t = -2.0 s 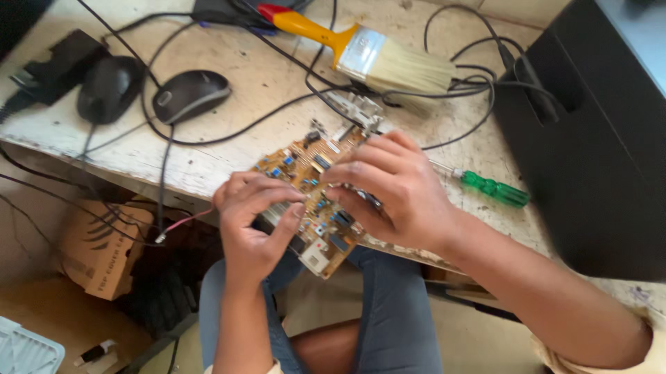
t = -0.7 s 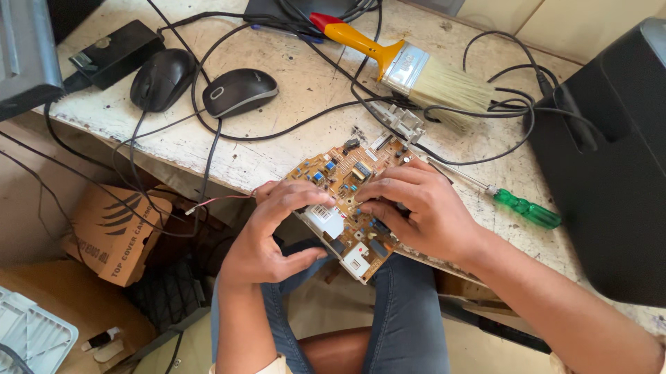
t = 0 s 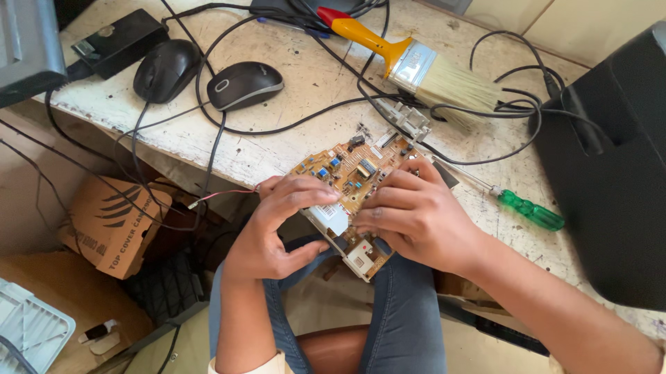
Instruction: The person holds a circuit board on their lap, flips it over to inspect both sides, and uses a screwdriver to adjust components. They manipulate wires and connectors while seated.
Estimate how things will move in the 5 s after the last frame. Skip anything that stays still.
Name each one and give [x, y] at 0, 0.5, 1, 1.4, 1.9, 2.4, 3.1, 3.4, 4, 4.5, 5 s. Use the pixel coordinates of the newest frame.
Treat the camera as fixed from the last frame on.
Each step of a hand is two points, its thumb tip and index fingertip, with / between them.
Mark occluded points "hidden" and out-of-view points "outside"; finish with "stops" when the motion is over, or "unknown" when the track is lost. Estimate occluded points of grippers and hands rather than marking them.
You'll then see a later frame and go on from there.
right hand: [369, 231]/[359, 223] [370, 236]/[352, 228] [374, 238]/[350, 230] [374, 241]/[352, 234] [379, 242]/[349, 232] [381, 242]/[350, 231] [386, 242]/[352, 236] [384, 244]/[352, 236] [384, 242]/[352, 238] [418, 192]/[393, 187] [416, 176]/[399, 171]

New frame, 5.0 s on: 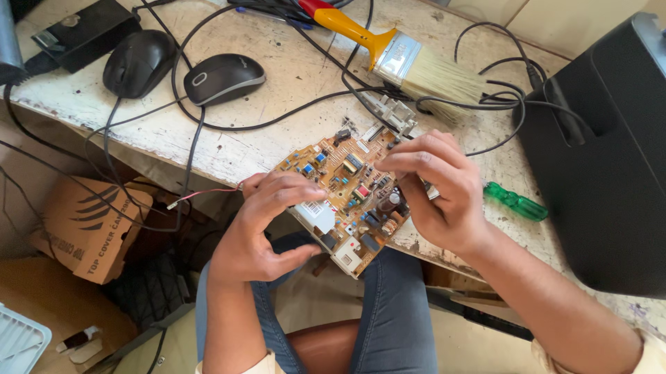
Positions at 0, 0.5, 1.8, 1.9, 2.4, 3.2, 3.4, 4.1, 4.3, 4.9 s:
circuit board with red wire: [346, 194] [345, 194] [324, 195] [323, 196] [320, 196] [335, 179] [334, 181] [356, 191] [368, 182] [341, 173]
left hand: [317, 256]/[321, 196] [328, 262]/[319, 196] [266, 190]/[248, 178] [267, 191]/[248, 176] [336, 310]/[323, 198] [293, 246]/[297, 187] [285, 234]/[295, 189] [333, 231]/[315, 213] [364, 247]/[328, 209] [379, 243]/[312, 188]
right hand: [403, 171]/[385, 166] [408, 163]/[390, 159] [393, 221]/[360, 186] [393, 229]/[358, 189] [385, 237]/[364, 202] [386, 257]/[359, 183] [397, 248]/[371, 180] [384, 282]/[380, 163] [363, 292]/[379, 185] [356, 280]/[384, 290]

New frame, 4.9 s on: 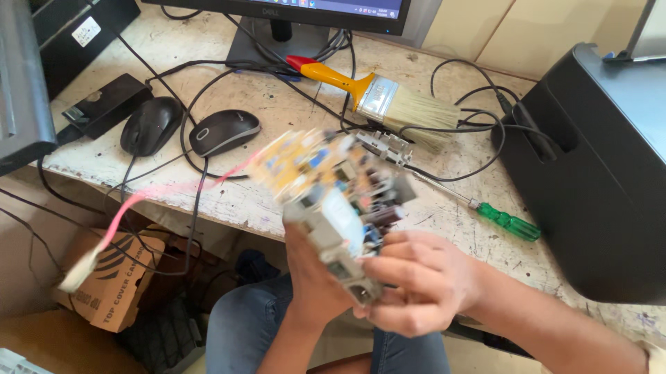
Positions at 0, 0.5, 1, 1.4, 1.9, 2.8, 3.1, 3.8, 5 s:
circuit board with red wire: [333, 203] [269, 239] [309, 170] [322, 175] [326, 182] [335, 195] stops
left hand: [378, 265]/[310, 218] [339, 260]/[276, 242] [318, 226]/[235, 193] [326, 239]/[254, 182] [287, 238]/[236, 188] [295, 240]/[245, 197] [295, 240]/[245, 196] [295, 239]/[250, 195] [294, 239]/[251, 195]
right hand: [352, 299]/[373, 305] [365, 283]/[387, 276] [373, 224]/[375, 159] [380, 231]/[378, 159] [371, 225]/[380, 146] [372, 194]/[404, 153] [383, 194]/[398, 197] [354, 267]/[344, 252] [350, 261]/[341, 242]

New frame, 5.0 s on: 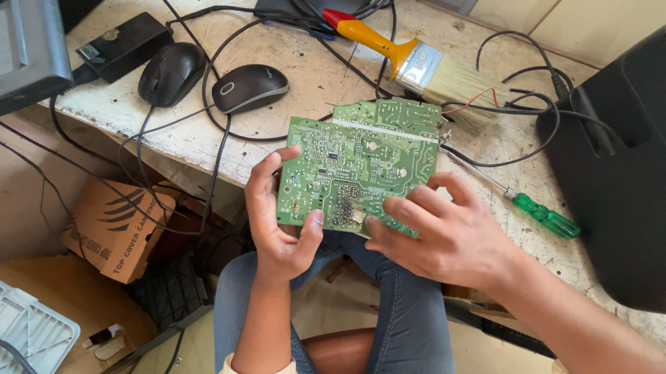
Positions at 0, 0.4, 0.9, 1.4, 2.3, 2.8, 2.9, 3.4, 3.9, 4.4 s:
circuit board with red wire: [360, 170] [360, 169] [362, 169] [361, 169] [367, 167] [367, 165] [368, 166] [373, 162] stops
right hand: [373, 242]/[367, 221] [374, 247]/[366, 225] [373, 250]/[368, 225] [385, 234]/[360, 220] [383, 222]/[375, 206] [380, 222]/[376, 207] [383, 223]/[375, 208] [379, 224]/[385, 211] [377, 227]/[384, 211] [376, 227]/[380, 217]

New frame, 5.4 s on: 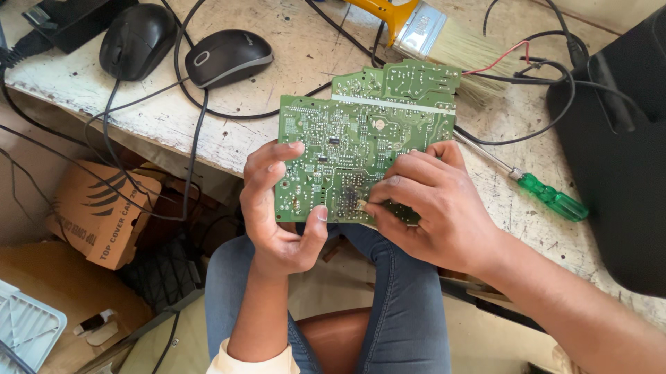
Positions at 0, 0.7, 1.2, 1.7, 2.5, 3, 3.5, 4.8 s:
left hand: [318, 205]/[279, 165] [317, 204]/[277, 160] [317, 203]/[275, 157] [317, 203]/[278, 157] [317, 204]/[273, 159] [315, 204]/[258, 160] [313, 205]/[249, 154] [313, 204]/[255, 156]
right hand: [374, 216]/[376, 203] [381, 214]/[374, 200] [375, 213]/[375, 202] [374, 214]/[373, 201] [401, 195]/[382, 170] [460, 132]/[481, 91] [446, 131]/[452, 76] [446, 131]/[460, 73]

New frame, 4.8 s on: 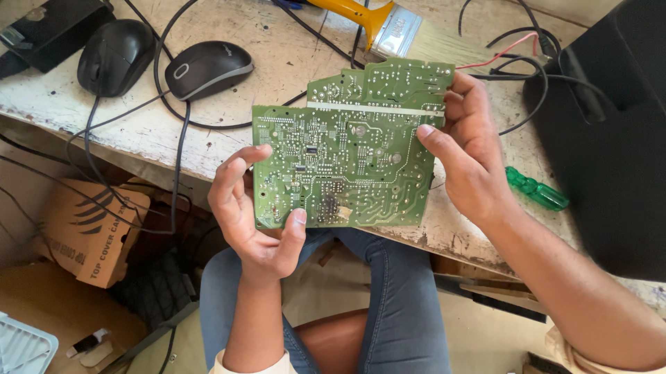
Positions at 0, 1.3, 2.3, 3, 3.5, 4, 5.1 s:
circuit board with red wire: [349, 152] [374, 148] [308, 179] [302, 193] [302, 189] [301, 179] [303, 182]
grey plastic bracket: hidden [389, 92] [405, 99] [435, 76] [356, 232] [362, 224] [360, 240]
left hand: [297, 210]/[235, 165] [286, 197]/[251, 197] [286, 201]/[299, 211] [298, 245]/[295, 217] [313, 229]/[293, 203] [304, 220]/[310, 202] [290, 207]/[298, 192]
right hand: [425, 132]/[436, 74] [441, 155]/[487, 150] [409, 135]/[423, 88] [419, 116]/[440, 101] [409, 272]/[401, 214] [417, 255]/[383, 191] [424, 292]/[396, 217]

